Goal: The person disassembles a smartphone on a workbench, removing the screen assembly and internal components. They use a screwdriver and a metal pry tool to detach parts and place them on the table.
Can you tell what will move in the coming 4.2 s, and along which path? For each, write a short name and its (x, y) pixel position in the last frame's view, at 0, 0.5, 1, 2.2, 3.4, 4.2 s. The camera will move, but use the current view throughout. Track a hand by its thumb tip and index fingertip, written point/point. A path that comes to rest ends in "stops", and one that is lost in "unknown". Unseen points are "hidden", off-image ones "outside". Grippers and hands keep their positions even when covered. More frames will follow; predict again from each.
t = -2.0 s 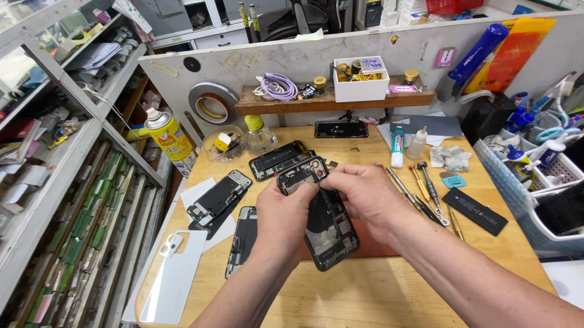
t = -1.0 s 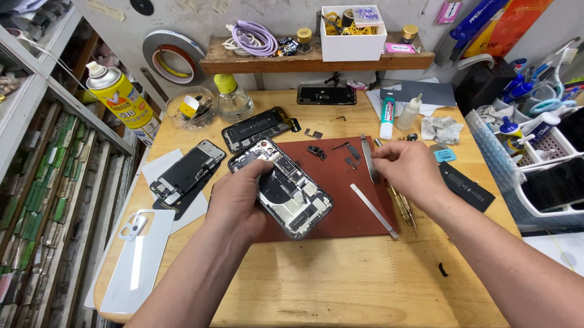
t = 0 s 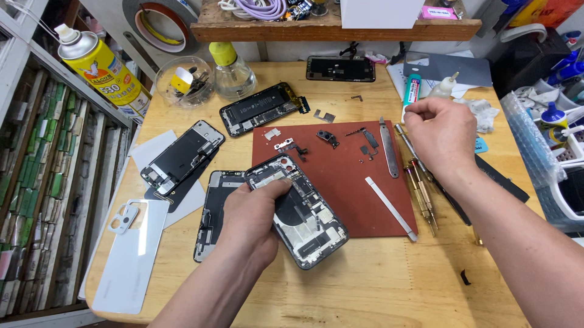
opened smartphone chassis: (297, 210) (275, 215) (286, 217) (315, 217) (312, 216) (300, 208)
flat metal pry tool with rounded handle: (389, 149) (389, 149) (389, 149) (389, 149) (403, 146) (454, 133)
left hand: (286, 181)/(282, 174) (260, 190)/(255, 187) (274, 192)/(271, 184) (302, 188)/(306, 186) (301, 188)/(306, 185) (288, 181)/(296, 178)
right hand: (408, 113)/(408, 110) (405, 140)/(404, 134) (428, 130)/(429, 123) (392, 168)/(399, 156) (330, 140)/(337, 131) (440, 135)/(448, 136)

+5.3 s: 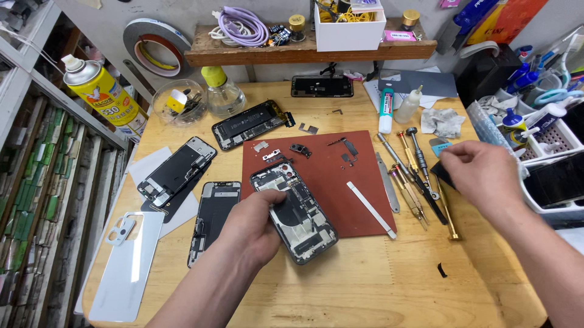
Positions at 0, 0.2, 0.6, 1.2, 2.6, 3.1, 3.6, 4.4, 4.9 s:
opened smartphone chassis: (294, 212) (308, 210) (319, 202) (323, 195) (309, 222) (310, 224) (312, 218) stops
gold precision screwdriver: (448, 212) (448, 212) (448, 212) (448, 212) (448, 212) (448, 212) (447, 198) (446, 175) (373, 163)
left hand: (280, 192)/(288, 188) (291, 193)/(296, 185) (307, 184)/(310, 174) (318, 204)/(323, 193) (298, 233)/(284, 214) (300, 217)/(281, 195) (339, 234)/(290, 191) (332, 227)/(290, 189) (332, 230)/(288, 188)
right hand: (443, 154)/(449, 151) (385, 172)/(383, 167) (342, 175)/(327, 177) (345, 173)/(332, 173) (353, 185)/(351, 184) (354, 187)/(356, 185) (390, 184)/(395, 182) (442, 160)/(421, 145) (365, 160)/(356, 162)

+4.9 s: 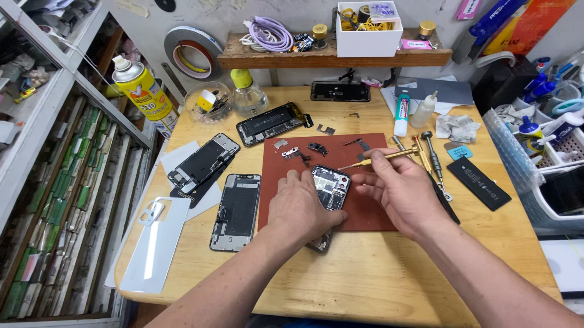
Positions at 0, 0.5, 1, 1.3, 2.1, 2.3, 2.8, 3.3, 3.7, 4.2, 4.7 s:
gold precision screwdriver: (387, 156) (378, 175) (376, 178) (381, 177) (373, 175) (373, 176) (423, 166) (429, 156) stops
tiny metal phone component: (368, 175) (368, 175) (368, 175) (368, 175) (368, 175) (368, 175) (368, 175) (376, 171) (340, 171) (343, 169) (347, 168)
left hand: (345, 220)/(304, 181) (342, 220)/(303, 178) (342, 221)/(303, 179) (343, 219)/(304, 180) (342, 219)/(303, 179) (342, 220)/(305, 180) (345, 217)/(304, 182) (347, 211)/(302, 171) (335, 172)/(335, 176) (334, 163)/(333, 161) (338, 166)/(333, 158)
right hand: (379, 156)/(370, 157) (352, 179)/(356, 179) (350, 183)/(353, 183) (355, 179)/(358, 180) (348, 178)/(352, 179) (348, 180)/(351, 181) (416, 191)/(424, 191) (382, 175)/(383, 171) (341, 175)/(339, 179) (343, 171)/(337, 170) (351, 174)/(349, 168)

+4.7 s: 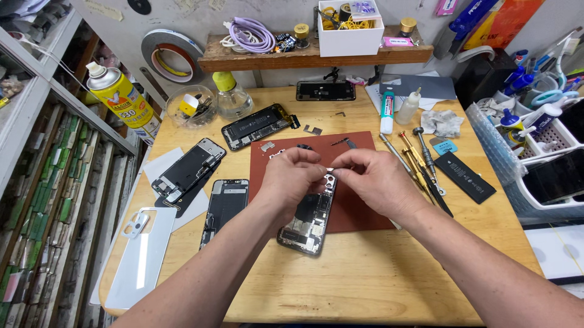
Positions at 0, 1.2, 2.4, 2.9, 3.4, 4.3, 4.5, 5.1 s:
left hand: (325, 167)/(319, 159) (318, 186)/(316, 180) (323, 186)/(316, 179) (322, 186)/(316, 180) (323, 186)/(318, 182) (326, 185)/(317, 185) (323, 182)/(315, 184) (312, 181)/(310, 175)
right hand: (338, 174)/(336, 169) (346, 183)/(344, 179) (330, 177)/(340, 182) (334, 179)/(340, 182) (334, 180)/(340, 183) (327, 190)/(339, 185) (326, 192)/(340, 186) (327, 193)/(340, 194)

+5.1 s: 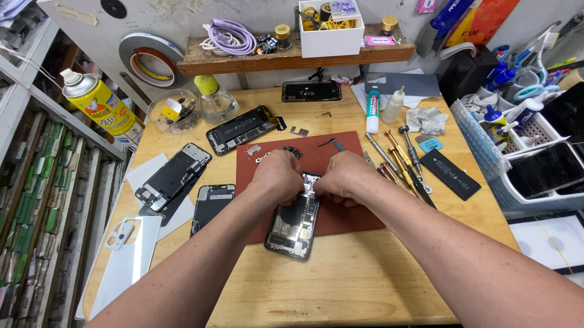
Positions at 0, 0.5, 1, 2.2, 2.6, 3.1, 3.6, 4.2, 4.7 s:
opened smartphone chassis: (295, 216) (297, 215) (297, 214) (299, 212) (305, 215) (315, 207) (314, 205) (314, 200) (315, 197)
left hand: (301, 183)/(298, 176) (306, 186)/(303, 186) (304, 196)/(310, 188) (278, 200)/(272, 194) (285, 219)/(281, 207) (271, 206)/(268, 191) (272, 202)/(273, 193) stops
right hand: (315, 194)/(328, 195) (315, 195)/(328, 192) (313, 194)/(328, 192) (328, 188)/(334, 195) (323, 210)/(323, 206) (342, 206)/(339, 192) (339, 203)/(335, 192) (337, 199)/(333, 189) (339, 194)/(334, 185)

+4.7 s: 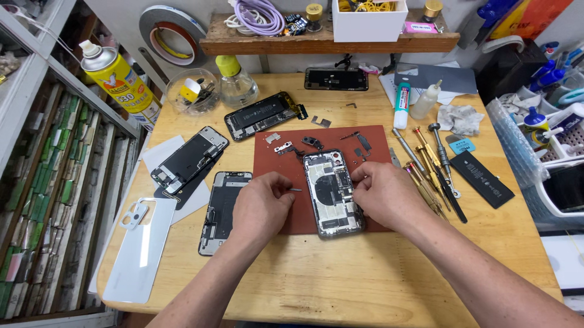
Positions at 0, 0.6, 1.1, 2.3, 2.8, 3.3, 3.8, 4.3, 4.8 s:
left hand: (291, 196)/(287, 187) (289, 196)/(288, 190) (289, 197)/(286, 191) (292, 196)/(287, 187) (276, 176)/(270, 166) (265, 161)/(266, 154) (259, 155)/(258, 151) (262, 150)/(267, 143) (262, 155)/(260, 146)

